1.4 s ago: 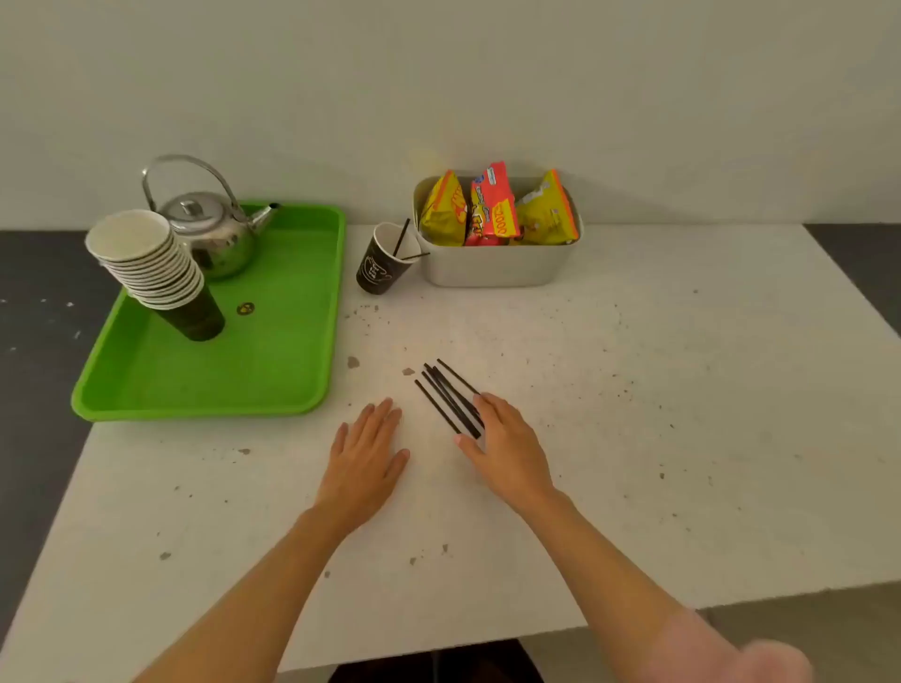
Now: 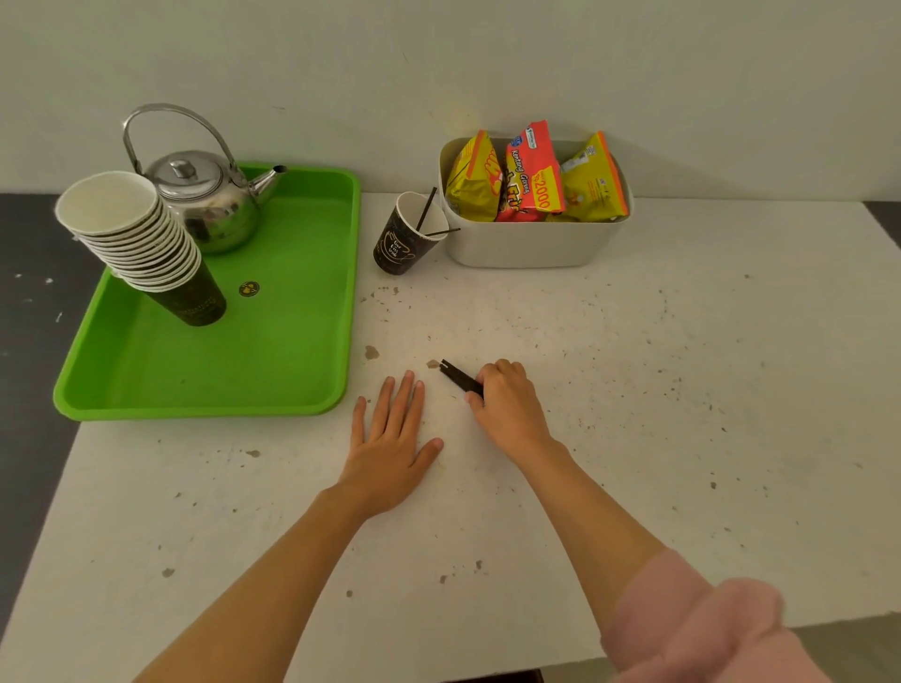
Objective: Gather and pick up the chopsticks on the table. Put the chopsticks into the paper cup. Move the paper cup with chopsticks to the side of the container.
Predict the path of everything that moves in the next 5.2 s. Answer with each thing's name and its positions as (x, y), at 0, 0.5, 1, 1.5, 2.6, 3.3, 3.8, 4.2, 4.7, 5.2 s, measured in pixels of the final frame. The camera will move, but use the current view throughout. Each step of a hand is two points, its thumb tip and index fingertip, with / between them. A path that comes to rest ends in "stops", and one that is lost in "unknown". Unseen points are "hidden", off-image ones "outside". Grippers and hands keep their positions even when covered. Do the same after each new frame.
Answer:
bunch of black chopsticks: (481, 389) (479, 387) (491, 376) (488, 373) (507, 213) (473, 178) (434, 196) (417, 210) (413, 212) (404, 196)
left hand: (439, 439)/(416, 377) (440, 439)/(419, 377) (440, 440)/(419, 377) (440, 442)/(418, 378) (418, 225)/(406, 217) (404, 190)/(393, 195) (395, 196)/(389, 201) (391, 197)/(389, 202) stops
right hand: (471, 384)/(481, 375) (476, 381)/(480, 373) (481, 371)/(487, 371) (481, 363)/(462, 369) (502, 203)/(493, 206) (469, 175)/(466, 181) (432, 188)/(433, 202) (418, 196)/(421, 196) (424, 189)/(424, 179) (432, 229)/(450, 233)

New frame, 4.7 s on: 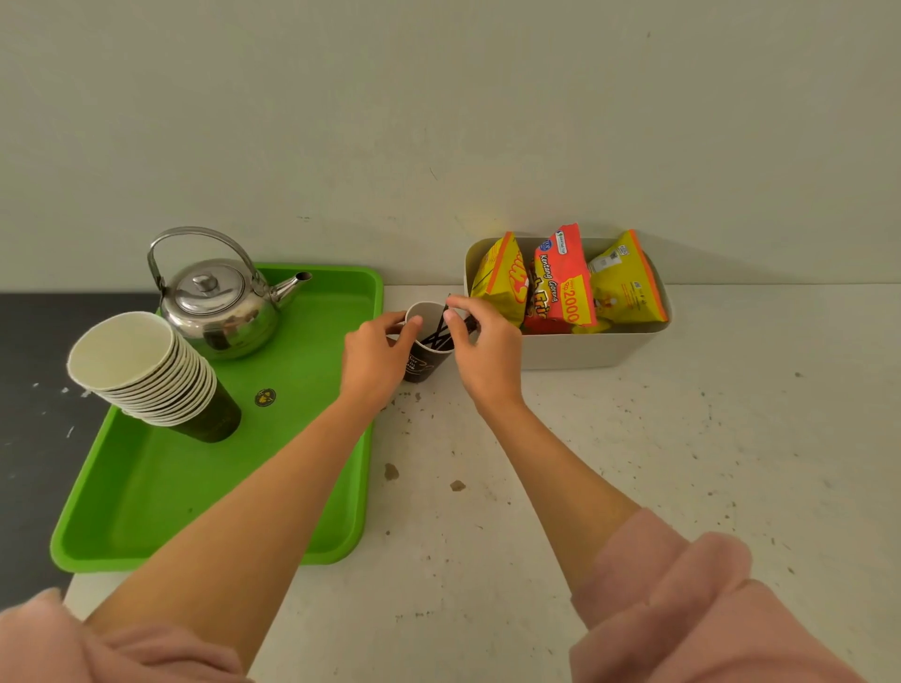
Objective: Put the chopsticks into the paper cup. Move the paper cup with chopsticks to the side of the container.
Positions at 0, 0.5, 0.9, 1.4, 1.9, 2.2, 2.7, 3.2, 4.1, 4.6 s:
single black paper cup: (425, 344) (424, 346) (421, 347) (416, 321) (421, 314) (421, 314) (422, 301) stops
left hand: (416, 314)/(413, 313) (413, 317)/(407, 318) (411, 321)/(402, 318) (392, 307)/(392, 298) (397, 305)/(397, 294) (395, 308)/(384, 297) (399, 283)/(400, 291) (403, 292)/(392, 270) (411, 298)/(396, 269) (412, 298)/(396, 272)
right hand: (451, 309)/(450, 296) (459, 349)/(477, 349) (426, 362)/(441, 339) (420, 334)/(435, 308) (422, 329)/(445, 300) (423, 336)/(445, 306) (426, 323)/(446, 293) (423, 328)/(445, 299) (411, 327)/(441, 304) (408, 323)/(439, 302)

